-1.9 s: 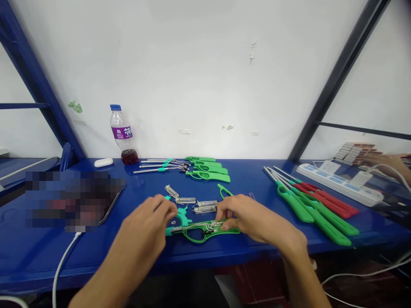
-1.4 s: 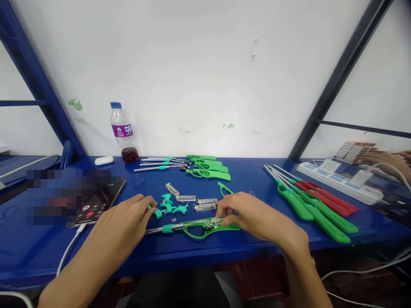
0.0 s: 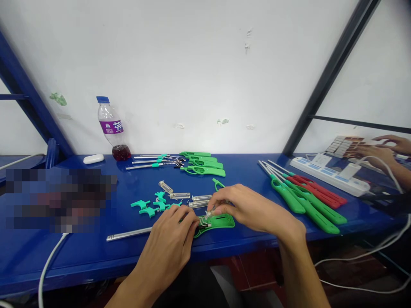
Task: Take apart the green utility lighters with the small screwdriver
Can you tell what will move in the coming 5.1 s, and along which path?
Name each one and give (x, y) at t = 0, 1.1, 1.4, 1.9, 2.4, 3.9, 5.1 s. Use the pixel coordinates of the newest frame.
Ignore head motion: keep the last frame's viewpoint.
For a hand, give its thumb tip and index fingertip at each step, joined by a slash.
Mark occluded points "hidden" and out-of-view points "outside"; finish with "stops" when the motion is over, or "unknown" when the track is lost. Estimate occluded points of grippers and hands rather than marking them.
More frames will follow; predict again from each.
green lighter casing half: (209, 223) (206, 224) (206, 220) (201, 222) (197, 211) (199, 223) (201, 221)
metal lighter barrel with teal collar: (144, 231) (121, 241) (128, 229) (121, 227) (116, 230) (116, 234) (158, 221)
clear plastic fuel tank: (209, 215) (219, 205) (218, 206) (219, 207) hidden hidden (221, 202)
left hand: (195, 219)/(199, 226) (183, 234)/(185, 221) (180, 225)/(183, 218) (176, 219)/(180, 222) (178, 216)/(177, 221) (182, 214)/(186, 219) (156, 207)/(153, 215)
right hand: (213, 209)/(211, 219) (221, 205)/(219, 209) (222, 204)/(219, 209) (224, 207)/(220, 209) (224, 206)/(220, 208) (195, 200)/(182, 199) (222, 201)/(218, 199)

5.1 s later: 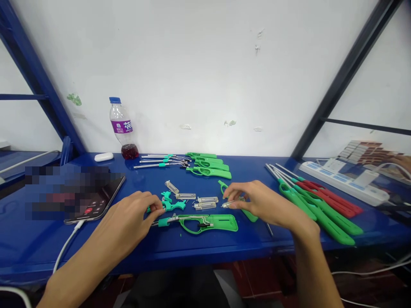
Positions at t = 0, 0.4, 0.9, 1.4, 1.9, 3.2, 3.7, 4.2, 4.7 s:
green lighter casing half: (207, 223) (208, 223) (206, 226) (203, 223) (203, 224) (204, 219) (194, 219) (187, 220) (183, 208)
metal lighter barrel with teal collar: (163, 222) (162, 220) (162, 221) (177, 212) (166, 196) (157, 170) stops
left hand: (162, 207)/(159, 214) (173, 215)/(174, 214) (170, 219)/(172, 223) (174, 212)/(181, 213) (163, 199)/(168, 194) (193, 186)/(195, 186) (183, 220)/(183, 218) (183, 225)/(176, 241) (179, 216)/(172, 228)
right hand: (228, 204)/(224, 202) (223, 212)/(223, 211) (220, 234)/(219, 221) (219, 235)/(219, 221) (219, 235)/(218, 219) (223, 231)/(221, 219) (207, 217)/(203, 216) (201, 216)/(196, 220) (233, 186)/(233, 188)

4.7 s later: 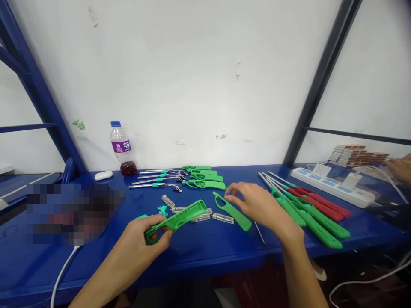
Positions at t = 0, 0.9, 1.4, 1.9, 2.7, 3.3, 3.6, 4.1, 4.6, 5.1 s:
green lighter casing half: (179, 220) (172, 210) (171, 207) (159, 202) (157, 198) (158, 199) (164, 203) (158, 233) (155, 235) (166, 243)
green lighter casing cover half: (234, 212) (232, 211) (231, 210) (231, 209) (218, 201) (216, 196) (210, 184) (176, 216) (186, 220) (179, 235)
left hand: (174, 227)/(168, 239) (174, 218)/(167, 236) (172, 216)/(165, 232) (162, 211)/(155, 229) (162, 209)/(157, 221) (165, 206)/(161, 197) (168, 208)/(165, 194) (162, 203)/(181, 215) (169, 211)/(182, 220) (164, 207)/(181, 229)
right hand: (226, 196)/(226, 198) (231, 209)/(233, 208) (227, 208)/(232, 213) (222, 202)/(228, 200) (216, 202)/(218, 199) (219, 191)/(220, 197) (222, 181)/(220, 188) (178, 229)/(178, 218) (187, 233)/(183, 215) (185, 245)/(179, 229)

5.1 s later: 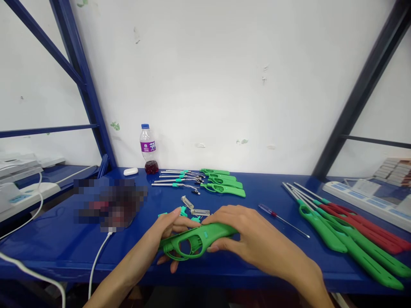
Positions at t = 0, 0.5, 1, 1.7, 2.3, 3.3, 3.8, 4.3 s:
green lighter casing half: (191, 243) (229, 202) (227, 198) (229, 195) stops
green lighter casing cover half: (202, 237) (231, 198) (228, 196) (230, 193) stops
green utility lighter: (320, 226) (320, 226) (320, 226) (320, 226) (320, 226) (320, 226) (314, 220) (307, 219)
left hand: (189, 207)/(203, 231) (169, 193)/(181, 197) (175, 198)/(183, 207) (200, 247)/(200, 252) (204, 246)/(206, 256) unknown
right hand: (208, 248)/(202, 232) (234, 205)/(234, 195) (234, 203)/(237, 196) (249, 195)/(250, 198) (245, 196)/(244, 200) (300, 200)/(297, 197) (298, 213)/(301, 206) (291, 206)/(297, 209)

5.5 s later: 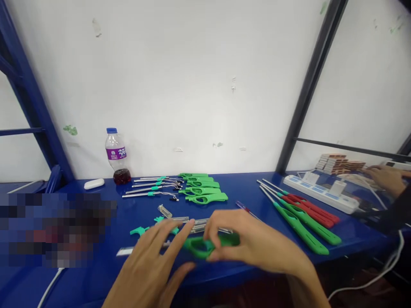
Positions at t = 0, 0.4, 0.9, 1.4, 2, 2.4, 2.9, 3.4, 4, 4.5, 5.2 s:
green utility lighter: (204, 246) (199, 262) (197, 261) (200, 263) (189, 259) (187, 260) (187, 259) stops
small screwdriver with purple-red handle: (246, 210) (245, 205) (244, 199) (245, 195) (226, 213) (219, 215) (227, 213) (219, 215) (221, 218) stops
left hand: (182, 258)/(194, 229) (177, 271)/(190, 248) (185, 262)/(189, 257) (181, 277)/(192, 247) (176, 269)/(180, 244) (173, 269)/(180, 244) (175, 267)/(180, 245) (177, 267)/(182, 245) (176, 265)/(184, 245) (174, 265)/(183, 243) (170, 272)/(184, 248)
right hand: (205, 266)/(219, 254) (236, 203)/(239, 206) (244, 203)/(240, 198) (242, 185)/(241, 178) (222, 211)/(222, 202) (216, 209)/(216, 200) (226, 204)/(223, 198) (218, 210)/(214, 203) (219, 203)/(214, 202) (217, 202)/(215, 202) (224, 205)/(215, 210)

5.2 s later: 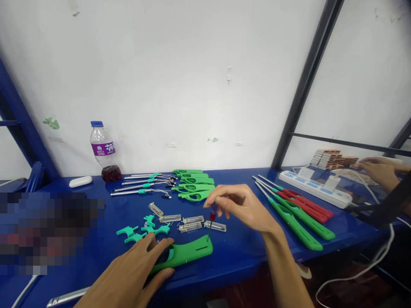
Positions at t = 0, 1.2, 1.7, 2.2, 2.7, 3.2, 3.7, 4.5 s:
small screwdriver with purple-red handle: (213, 216) (211, 215) (212, 216) (211, 213) (212, 216) (208, 210) (207, 205) (209, 208)
left hand: (160, 271)/(175, 246) (164, 261)/(174, 238) (165, 262)/(174, 238) (166, 262)/(175, 238) (167, 261)/(176, 238) (166, 262)/(176, 242) (167, 259)/(177, 237) (165, 262)/(176, 238)
right hand: (214, 202)/(205, 207) (213, 207)/(206, 206) (212, 209)/(212, 206) (213, 202)/(205, 200) (213, 209)/(212, 205) (207, 206)/(201, 195) (203, 204)/(204, 194) (205, 204)/(206, 197)

